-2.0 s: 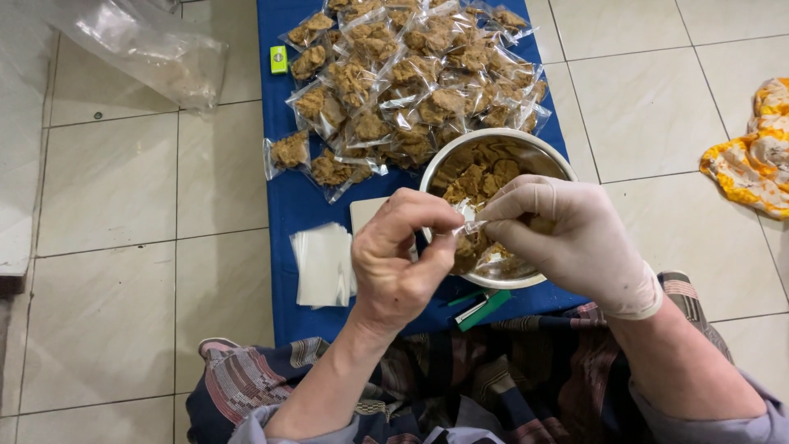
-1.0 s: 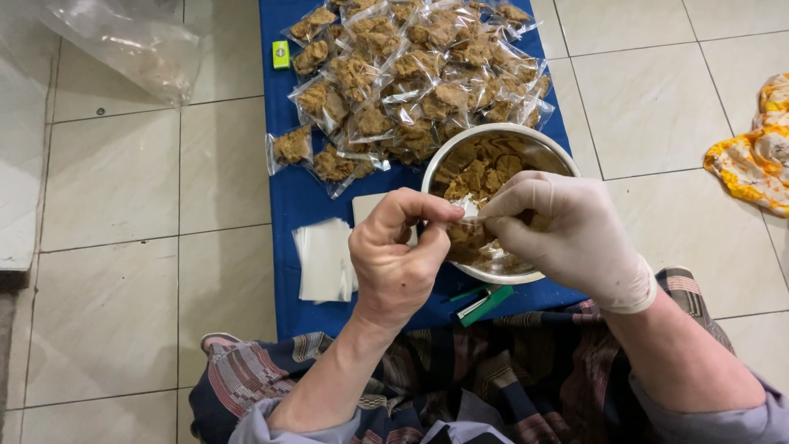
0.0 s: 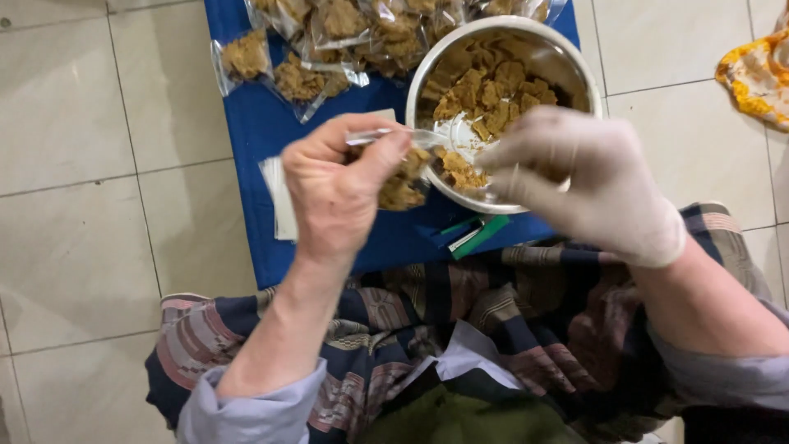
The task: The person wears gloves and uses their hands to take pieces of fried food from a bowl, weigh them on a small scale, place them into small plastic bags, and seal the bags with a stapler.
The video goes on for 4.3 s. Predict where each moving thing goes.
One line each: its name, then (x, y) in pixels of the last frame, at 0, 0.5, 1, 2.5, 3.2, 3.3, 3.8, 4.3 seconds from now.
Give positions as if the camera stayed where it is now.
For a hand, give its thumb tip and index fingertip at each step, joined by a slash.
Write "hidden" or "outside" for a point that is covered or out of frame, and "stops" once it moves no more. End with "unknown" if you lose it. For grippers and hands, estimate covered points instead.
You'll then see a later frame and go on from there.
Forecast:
small clear bag of fried food: (401, 173) (380, 217) (402, 234) (442, 237) (435, 237) (433, 235) (439, 231) (439, 230)
green stapler: (476, 234) (445, 242) (488, 241) (480, 248) (482, 231) stops
left hand: (404, 137)/(404, 131) (391, 184)/(396, 183) (409, 217)/(421, 227) (444, 261)/(437, 252) (435, 207)/(440, 224) (433, 204)/(436, 222) (439, 214)/(442, 231) (448, 220)/(451, 232)
right hand: (484, 182)/(478, 174) (464, 222)/(436, 206) (485, 266)/(446, 207) (474, 262)/(451, 241) (472, 252)/(455, 218) (471, 254)/(452, 209) (477, 244)/(450, 207) (476, 245)/(453, 211)

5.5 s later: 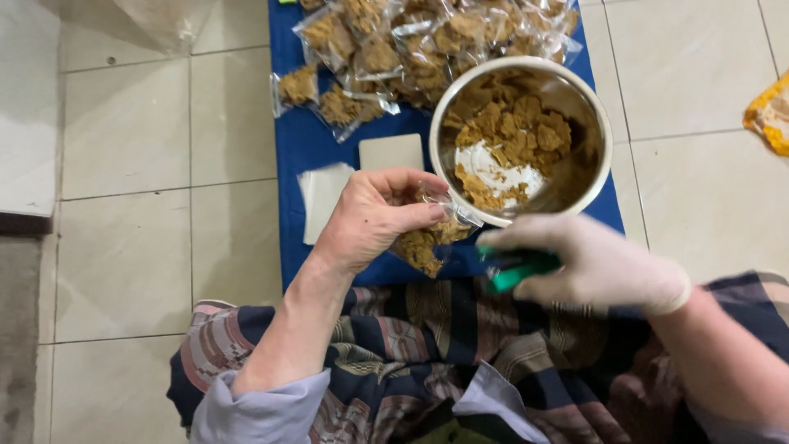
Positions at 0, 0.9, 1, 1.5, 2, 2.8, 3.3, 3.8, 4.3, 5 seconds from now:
small clear bag of fried food: (432, 237) (460, 241) (481, 255) (455, 88) hidden hidden hidden hidden hidden hidden
green stapler: (520, 268) hidden hidden hidden hidden (504, 318) (502, 330) (488, 266) (474, 247) (489, 243)
left hand: (446, 212)/(449, 191) (463, 225)/(464, 216) (469, 240)/(471, 232) (378, 211)/(377, 195) (339, 213)/(330, 197) (358, 259)/(348, 255) (358, 260)/(357, 234) (360, 237)/(355, 236) (350, 228)/(350, 238) (343, 223)/(344, 231)
right hand: (516, 290)/(476, 244) (485, 262)/(483, 208) (473, 276)/(474, 226) (474, 90)/(477, 98) (490, 286)/(478, 284) (512, 300)/(504, 288) (512, 348)/(504, 327) (510, 270)/(504, 257) (493, 266)/(480, 238) (471, 287)/(477, 281)

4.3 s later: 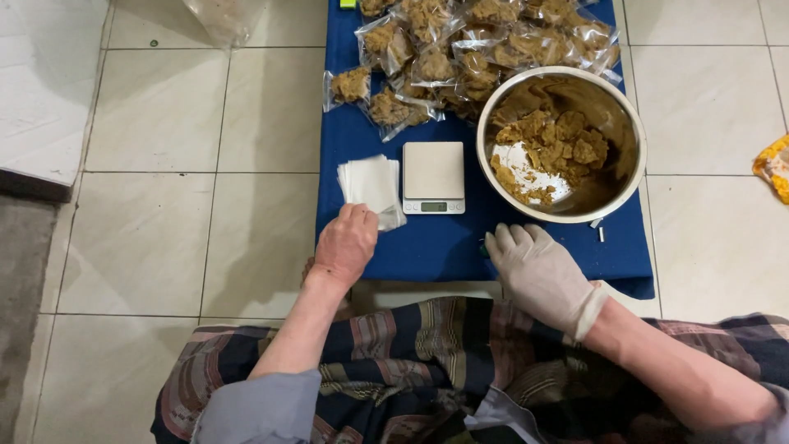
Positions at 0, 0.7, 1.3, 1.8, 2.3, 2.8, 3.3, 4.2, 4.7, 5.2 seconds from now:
green stapler: (486, 249) (506, 243) hidden hidden (526, 280) stops
small clear plastic bag: hidden (369, 199) (368, 203) (445, 229) (492, 187) (541, 176) (568, 182) (487, 181) (487, 182) (484, 193)
steel bowl of fried food: (561, 144) (561, 144) (561, 144) (561, 144) (561, 144) (561, 144) (561, 144) (562, 175) (568, 182) (568, 182)
left hand: (366, 220)/(364, 230) (360, 214)/(360, 222) (355, 210)/(359, 202) (434, 223)/(449, 221) (482, 189)/(484, 195) (551, 182)/(537, 207) (579, 174)/(551, 195) (487, 147)/(490, 145) (485, 150)/(488, 151) (483, 161)/(487, 165)
right hand: (503, 269)/(493, 240) (483, 284)/(489, 279) (477, 294)/(484, 280) (449, 252)/(452, 214) (532, 155)/(532, 144) (538, 208)/(557, 180) (585, 175)/(583, 183) (583, 152)/(555, 145) (566, 216)/(575, 216) (513, 192)/(520, 187)

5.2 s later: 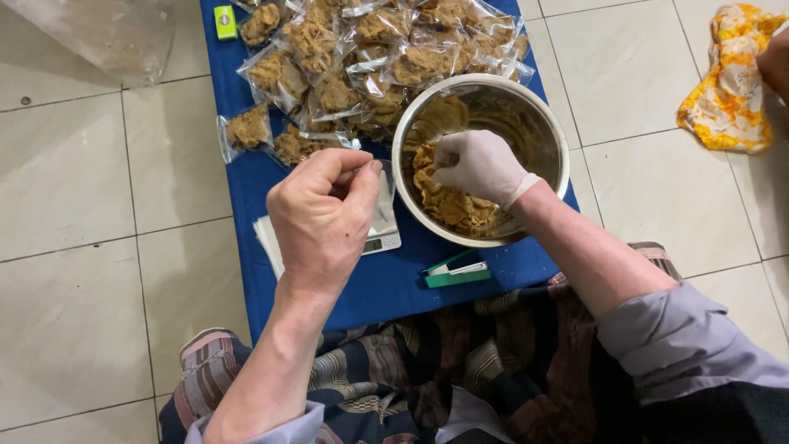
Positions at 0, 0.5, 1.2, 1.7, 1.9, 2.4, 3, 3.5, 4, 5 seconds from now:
small clear plastic bag: (381, 197) (385, 201) (396, 191) (397, 187) (403, 189) (410, 193) (423, 199) (430, 201) (429, 204) (438, 185)
piece of fried food: hidden (430, 163) (415, 156) (415, 159) (416, 161) (414, 166) hidden hidden hidden hidden
left hand: (371, 163)/(376, 167) (378, 167)/(381, 167) (382, 165)/(393, 139) (387, 176)/(395, 130) (395, 176)/(400, 130) (404, 181)/(409, 137) (406, 183)/(412, 138) (410, 191)/(421, 148) (410, 192)/(421, 147) (405, 198)/(410, 169)
right hand: (438, 178)/(443, 172) (432, 171)/(432, 155) (410, 162)/(427, 144) (423, 162)/(425, 152) (419, 164)/(419, 145) (416, 172)/(419, 156) (441, 190)/(431, 173) (443, 195)/(420, 185) (450, 205)/(423, 196) (454, 205)/(454, 183)

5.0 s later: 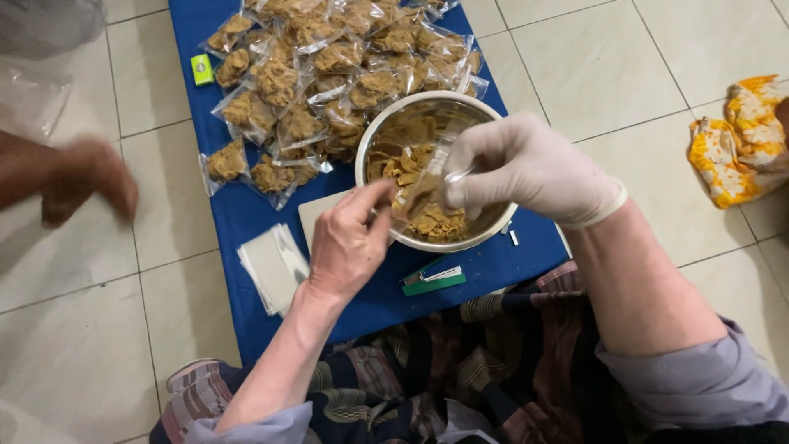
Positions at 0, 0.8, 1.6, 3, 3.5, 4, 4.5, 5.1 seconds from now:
small clear plastic bag: (422, 197) (380, 200) (413, 203) (370, 187) (371, 190) (398, 208) (405, 215) (399, 213)
left hand: (395, 212)/(397, 185) (404, 219)/(391, 182) (411, 227)/(416, 191) (391, 206)/(380, 175) (378, 197)/(374, 173) (420, 220)/(415, 198) (429, 234)/(422, 201) (412, 205)/(405, 182)
right hand: (434, 215)/(433, 194) (463, 182)/(461, 180) (444, 194)/(425, 185) (440, 178)/(447, 167) (448, 133)/(444, 120) (404, 183)/(407, 184) (415, 198)/(412, 188) (405, 193)/(401, 184)

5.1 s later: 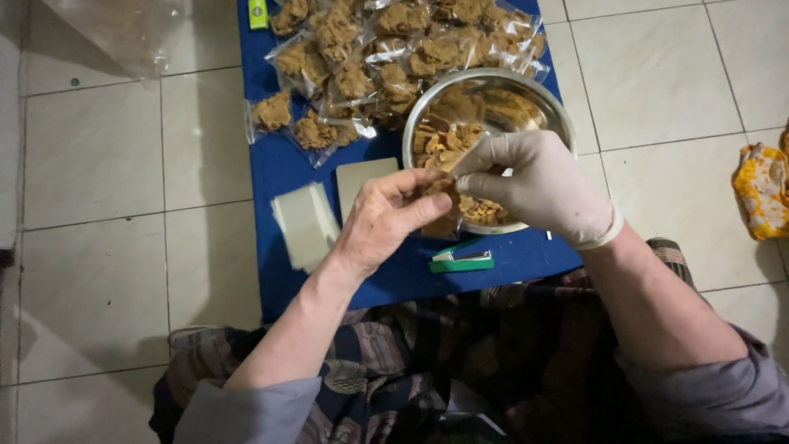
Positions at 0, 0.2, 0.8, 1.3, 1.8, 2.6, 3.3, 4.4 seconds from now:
small clear plastic bag: (441, 210) (434, 218) (424, 210) (425, 192) (434, 206) (447, 210) (442, 211) (430, 215)
left hand: (459, 204)/(452, 178) (437, 180)/(443, 179) (420, 170)/(427, 172) (415, 165)/(416, 158) (428, 172)/(425, 166) (427, 186)/(434, 177) (420, 180)/(424, 169) (406, 178)/(433, 184)
right hand: (451, 190)/(449, 179) (442, 192)/(445, 181) (433, 184)/(431, 150) (437, 164)/(440, 154) (425, 183)/(427, 156) (469, 181)/(467, 170) (451, 174)/(451, 168) (457, 188)/(460, 194)

